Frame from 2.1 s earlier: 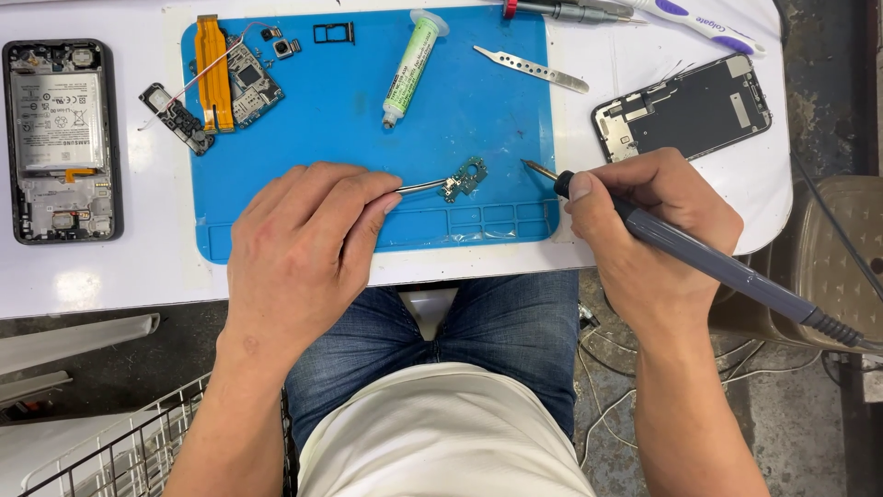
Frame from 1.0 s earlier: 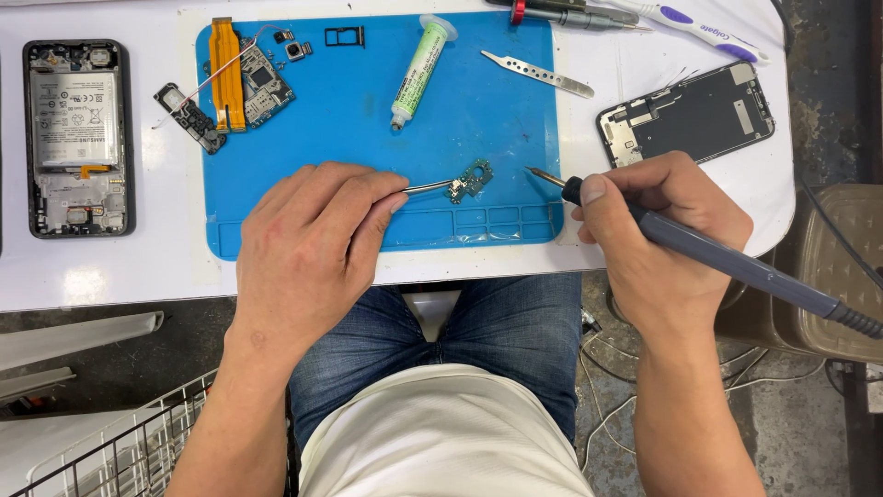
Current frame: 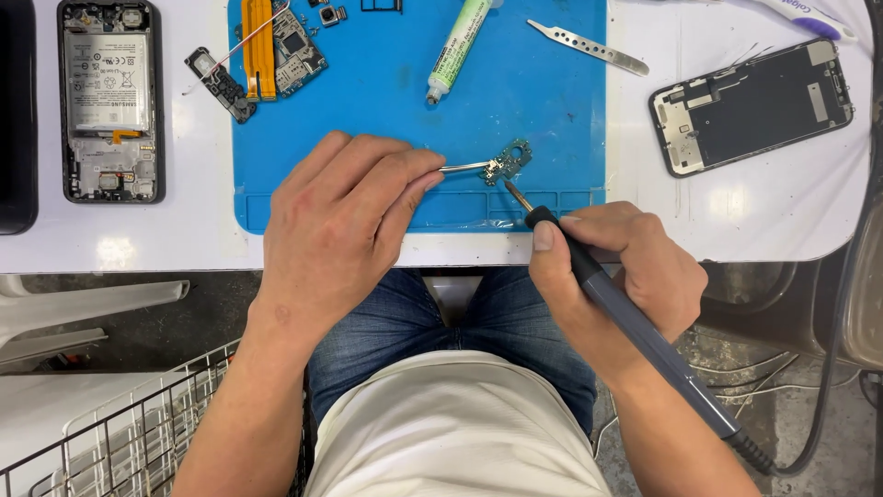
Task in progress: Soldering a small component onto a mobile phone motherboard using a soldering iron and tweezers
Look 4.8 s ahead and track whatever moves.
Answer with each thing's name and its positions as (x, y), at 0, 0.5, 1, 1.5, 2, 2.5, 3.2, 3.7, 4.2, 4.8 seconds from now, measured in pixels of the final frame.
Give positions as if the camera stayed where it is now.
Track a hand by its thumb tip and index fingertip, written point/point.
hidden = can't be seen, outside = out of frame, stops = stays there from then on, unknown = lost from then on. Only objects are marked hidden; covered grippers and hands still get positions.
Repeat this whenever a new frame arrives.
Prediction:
gray soldering iron: (629, 316) (600, 318) (598, 315) (597, 313) (596, 315) (567, 318) (586, 317) stops
right hand: (546, 224)/(572, 236) (529, 220)/(550, 233) (527, 217)/(547, 230) (525, 216)/(545, 229) (526, 216)/(544, 229) (512, 225)/(536, 235) stops

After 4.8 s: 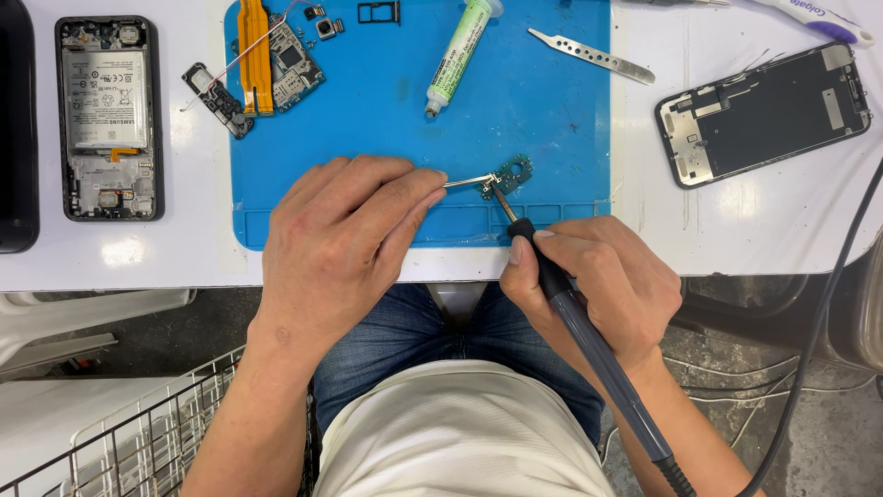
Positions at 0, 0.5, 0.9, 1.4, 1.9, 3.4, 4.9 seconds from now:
gray soldering iron: (586, 335) (589, 335) (590, 334) (591, 334) (591, 335) (588, 334) (618, 338)
right hand: (516, 241)/(539, 247) (517, 237)/(540, 246) (519, 236)/(542, 246) (519, 237)/(542, 245) (520, 237)/(543, 244) (516, 240)/(539, 246) (546, 244)/(569, 254)

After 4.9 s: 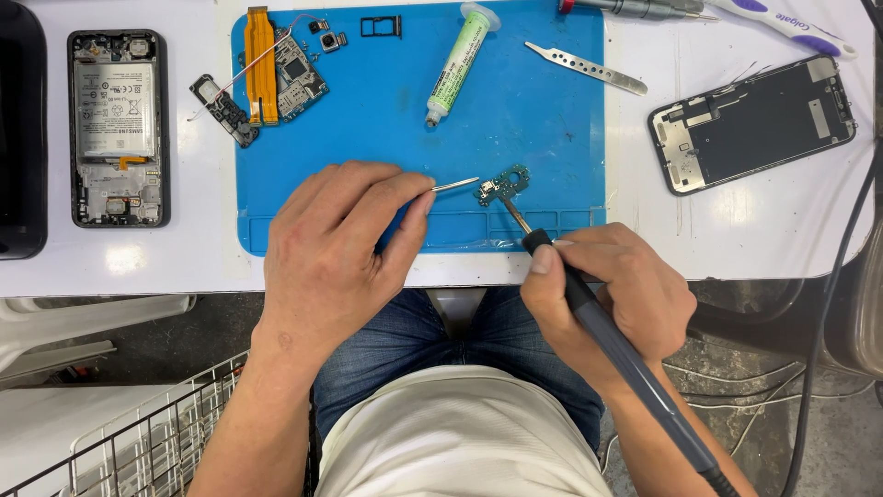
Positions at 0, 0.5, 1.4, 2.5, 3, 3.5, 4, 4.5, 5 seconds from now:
gray soldering iron: (613, 341) (648, 338) (606, 335) stops
slim metal tweezers: (439, 188) (446, 197) (456, 193) stops
left hand: (432, 192)/(429, 184) (434, 196)/(431, 195) (442, 202)/(445, 189) stops
right hand: (543, 249)/(565, 259) (573, 244)/(589, 253) (531, 243)/(548, 252) stops

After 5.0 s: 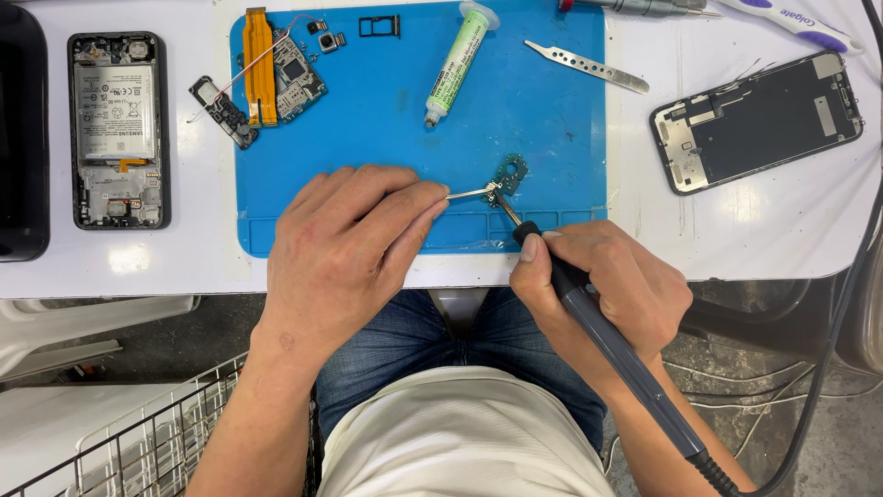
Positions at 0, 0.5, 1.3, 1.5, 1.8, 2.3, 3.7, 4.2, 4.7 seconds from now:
gray soldering iron: (608, 340) (610, 340) (609, 340) (611, 340) (611, 341) (646, 341) (717, 322) (726, 324) (727, 328)
slim metal tweezers: (453, 196) (452, 197) (452, 197) (452, 197) (451, 198) (452, 195) (429, 185) (446, 170) (443, 166)
small green circuit board: (506, 178) (507, 179) (506, 179) (506, 179) (506, 180) (506, 179) (490, 198) (501, 189) (502, 184)
left hand: (438, 205)/(441, 195) (439, 206)/(440, 194) (439, 206)/(440, 194) (440, 206)/(440, 194) (439, 207)/(440, 195) (439, 206)/(438, 193) (419, 187)/(420, 176) (427, 163)/(445, 154) (430, 159)/(449, 152)
right hand: (531, 239)/(544, 254) (531, 238)/(543, 253) (531, 238)/(547, 253) (529, 239)/(544, 252) (529, 239)/(545, 252) (560, 239)/(576, 247) (657, 227)/(670, 217) (664, 232)/(674, 219) (664, 233)/(680, 218)

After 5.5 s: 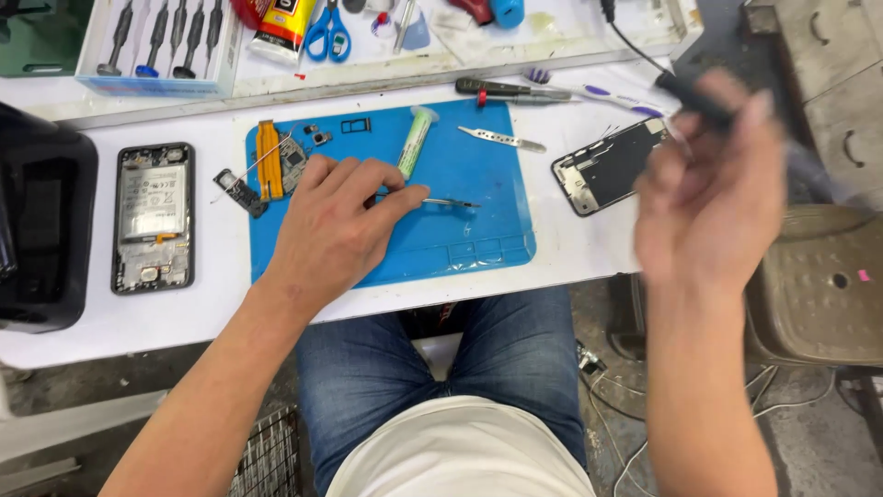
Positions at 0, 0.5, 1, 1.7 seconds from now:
gray soldering iron: (759, 135) hidden hidden outside

